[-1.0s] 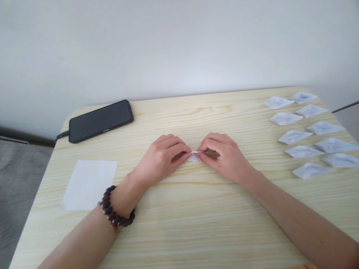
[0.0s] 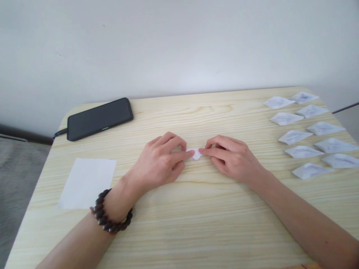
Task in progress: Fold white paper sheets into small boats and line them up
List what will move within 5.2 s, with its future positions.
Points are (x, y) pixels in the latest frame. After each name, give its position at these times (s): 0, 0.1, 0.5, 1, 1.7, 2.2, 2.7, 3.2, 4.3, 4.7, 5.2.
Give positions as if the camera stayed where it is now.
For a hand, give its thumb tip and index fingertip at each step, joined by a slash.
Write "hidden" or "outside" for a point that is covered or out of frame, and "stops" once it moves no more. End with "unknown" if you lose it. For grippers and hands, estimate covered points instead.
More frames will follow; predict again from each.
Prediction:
folded white paper boat: (196, 154) (198, 153) (194, 152) (197, 150) (194, 149) (194, 147) (195, 144) (196, 144) (198, 148) (196, 152) (198, 149)
left hand: (182, 157)/(194, 156) (186, 158)/(195, 156) (198, 156)/(192, 143) (194, 151)/(192, 147) (198, 154)/(193, 149) (196, 146)/(194, 146) (195, 147)/(193, 144) (195, 143)/(190, 141) (193, 149)/(192, 138) (190, 149)/(183, 161) (190, 151)/(184, 161)
right hand: (209, 153)/(201, 154) (211, 152)/(203, 154) (203, 152)/(200, 145) (205, 153)/(202, 153) (204, 151)/(201, 153) (204, 149)/(202, 152) (204, 148)/(202, 151) (205, 153)/(204, 157) (203, 149)/(207, 153) (201, 149)/(205, 156) (206, 150)/(206, 146)

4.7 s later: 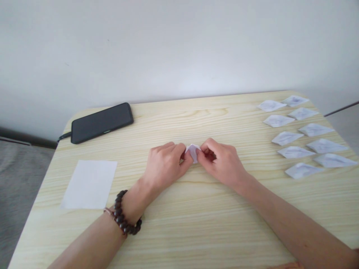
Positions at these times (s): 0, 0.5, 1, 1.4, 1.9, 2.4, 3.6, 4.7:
left hand: (187, 151)/(181, 162) (188, 153)/(182, 162) (191, 157)/(194, 153) (196, 155)/(197, 153) (195, 152)/(196, 158) (196, 155)/(195, 155) (192, 150)/(191, 153) (193, 152)/(190, 163)
right hand: (198, 151)/(202, 157) (202, 151)/(202, 148) (205, 153)/(198, 154) (203, 156)/(195, 156) (199, 154)/(197, 153) (200, 147)/(199, 150) (193, 163)/(203, 166) (199, 163)/(211, 169)

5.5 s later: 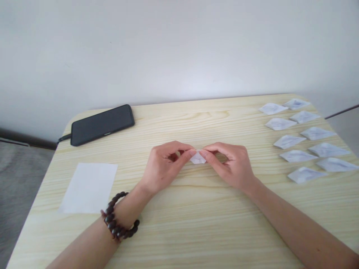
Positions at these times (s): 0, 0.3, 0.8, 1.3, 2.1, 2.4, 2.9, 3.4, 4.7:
folded white paper boat: (198, 157) (199, 153) (200, 143) (201, 146) (196, 152) (196, 154) (195, 157) (195, 154) (195, 153)
left hand: (195, 151)/(195, 155) (191, 148)/(191, 149) (184, 141)/(185, 144) (188, 154)/(193, 150) (192, 159)/(192, 159) (192, 156)/(189, 158) (189, 155)/(190, 156) (182, 150)/(184, 152) (190, 163)/(188, 154)
right hand: (203, 153)/(201, 157) (206, 150)/(204, 151) (216, 139)/(213, 138) (213, 143)/(211, 142) (202, 157)/(202, 159) (200, 154)/(207, 156) (200, 155)/(200, 159) (207, 149)/(205, 151) (210, 156)/(204, 160)

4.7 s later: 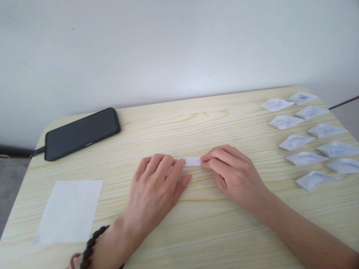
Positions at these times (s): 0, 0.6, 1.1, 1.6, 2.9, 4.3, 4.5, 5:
folded white paper boat: (192, 161) (192, 161) (191, 163) (194, 169) (193, 155) (191, 161) stops
left hand: (187, 173)/(184, 163) (188, 166)/(189, 160) (188, 165)/(185, 163) (190, 171)/(193, 171) (182, 155)/(178, 167) (184, 165)/(186, 166) (185, 167)/(186, 166) (183, 164)/(188, 163)
right hand: (209, 164)/(203, 168) (200, 162)/(196, 161) (198, 165)/(201, 165) (202, 171)/(198, 174) (206, 159)/(202, 149) (208, 163)/(202, 165) (205, 165)/(203, 168) (205, 168)/(202, 169)

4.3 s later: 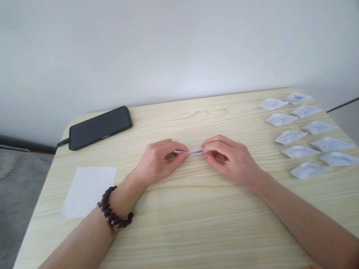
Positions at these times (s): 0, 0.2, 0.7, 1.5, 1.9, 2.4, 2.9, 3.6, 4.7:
right hand: (208, 154)/(204, 155) (206, 156)/(204, 158) (205, 157)/(203, 158) (207, 153)/(201, 153) (202, 156)/(199, 157) (204, 157)/(201, 156) (203, 157)/(203, 158) (202, 159)/(201, 157) (207, 158)/(206, 157)

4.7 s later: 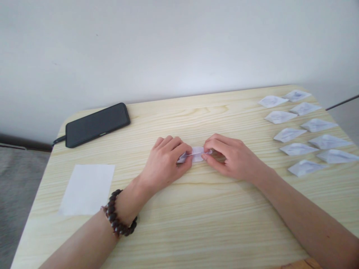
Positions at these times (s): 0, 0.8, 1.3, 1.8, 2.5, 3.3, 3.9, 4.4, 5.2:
folded white paper boat: (196, 154) (196, 151) (196, 149) (195, 150) (192, 149) (195, 145) (242, 112) (250, 106) (250, 106)
white paper sheet: (87, 189) (87, 189) (87, 189) (87, 189) (87, 189) (87, 189) (87, 189) (87, 189) (165, 163)
left hand: (190, 154)/(189, 156) (186, 156)/(192, 154) (189, 161)/(190, 150) (185, 153)/(188, 154) (183, 150)/(181, 151) (182, 147)/(183, 142) (183, 157)/(183, 142) (184, 159)/(184, 143) (180, 166)/(175, 141)
right hand: (205, 155)/(205, 155) (205, 152)/(204, 152) (205, 151)/(202, 149) (204, 154)/(200, 151) (204, 149)/(202, 151) (210, 142)/(206, 143) (258, 110)/(254, 112) (250, 112)/(243, 110) (200, 147)/(193, 143)

